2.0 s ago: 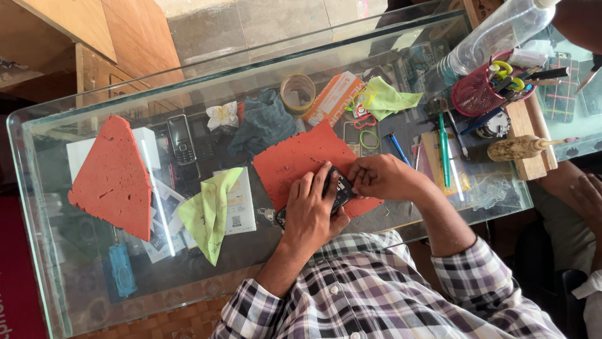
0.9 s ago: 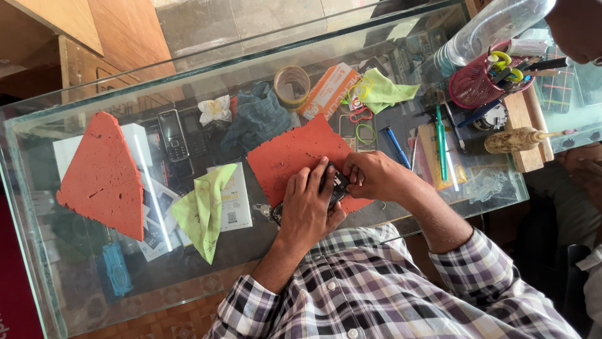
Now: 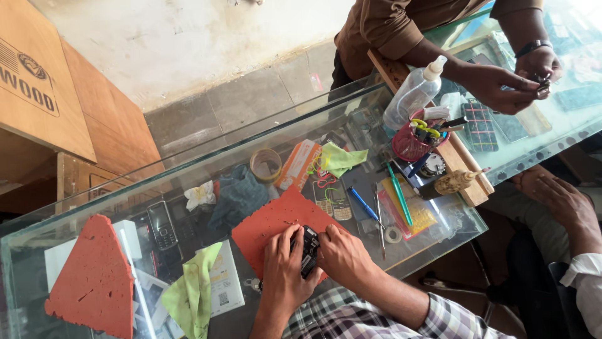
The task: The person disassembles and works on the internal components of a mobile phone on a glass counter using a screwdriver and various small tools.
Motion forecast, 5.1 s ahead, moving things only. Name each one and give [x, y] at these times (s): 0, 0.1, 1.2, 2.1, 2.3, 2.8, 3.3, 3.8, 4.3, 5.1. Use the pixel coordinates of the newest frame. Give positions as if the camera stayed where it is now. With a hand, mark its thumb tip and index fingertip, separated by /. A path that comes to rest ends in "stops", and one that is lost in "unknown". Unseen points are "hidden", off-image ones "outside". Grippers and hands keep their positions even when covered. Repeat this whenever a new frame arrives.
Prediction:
small black phone cover piece: hidden hidden hidden hidden hidden hidden [335, 213] [348, 227] [347, 232] [345, 235]
left hand: [319, 267]/[301, 230] [320, 266]/[301, 229] [327, 272]/[299, 226] [327, 273]/[300, 229] [327, 275]/[299, 228] [324, 276]/[300, 228] [330, 272]/[300, 227] [331, 260]/[307, 226] [302, 227]/[301, 218] [307, 220]/[302, 221]
right hand: [321, 257]/[325, 247] [323, 257]/[326, 244] [325, 249]/[327, 237] [311, 234]/[321, 229] [312, 235]/[320, 229] [312, 242]/[319, 236] [338, 215]/[332, 211] [347, 235]/[344, 229] [345, 238]/[341, 229] [343, 237]/[335, 221]

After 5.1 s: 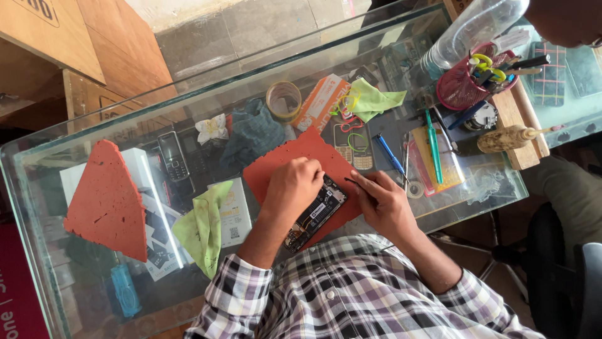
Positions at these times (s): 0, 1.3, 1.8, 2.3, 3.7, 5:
small black phone cover piece: [362, 189] [336, 189] [294, 199] [361, 185] hidden hidden
left hand: [321, 171]/[316, 172] [330, 191]/[331, 194] [287, 207]/[291, 207] [304, 196]/[299, 212] [335, 219]/[316, 188] [332, 216]/[320, 181]
right hand: [360, 191]/[353, 174] [355, 181]/[353, 183] [335, 161]/[327, 152] [364, 195]/[368, 196] [331, 205]/[330, 190] [343, 200]/[333, 187]

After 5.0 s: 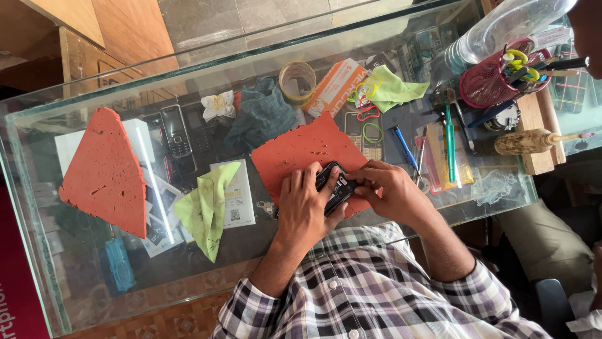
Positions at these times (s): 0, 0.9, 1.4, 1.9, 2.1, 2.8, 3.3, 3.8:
left hand: [344, 205]/[335, 170] [349, 207]/[323, 166] [345, 205]/[334, 172] [343, 206]/[334, 172] [342, 206]/[335, 171] [349, 202]/[338, 173] [351, 203]/[339, 173] [350, 202]/[328, 168]
right hand: [357, 190]/[348, 176] [347, 196]/[344, 178] [347, 195]/[342, 181] [355, 190]/[352, 173] [353, 181]/[349, 164] [353, 179]/[350, 175] [349, 178]/[348, 174] [347, 185]/[342, 181]

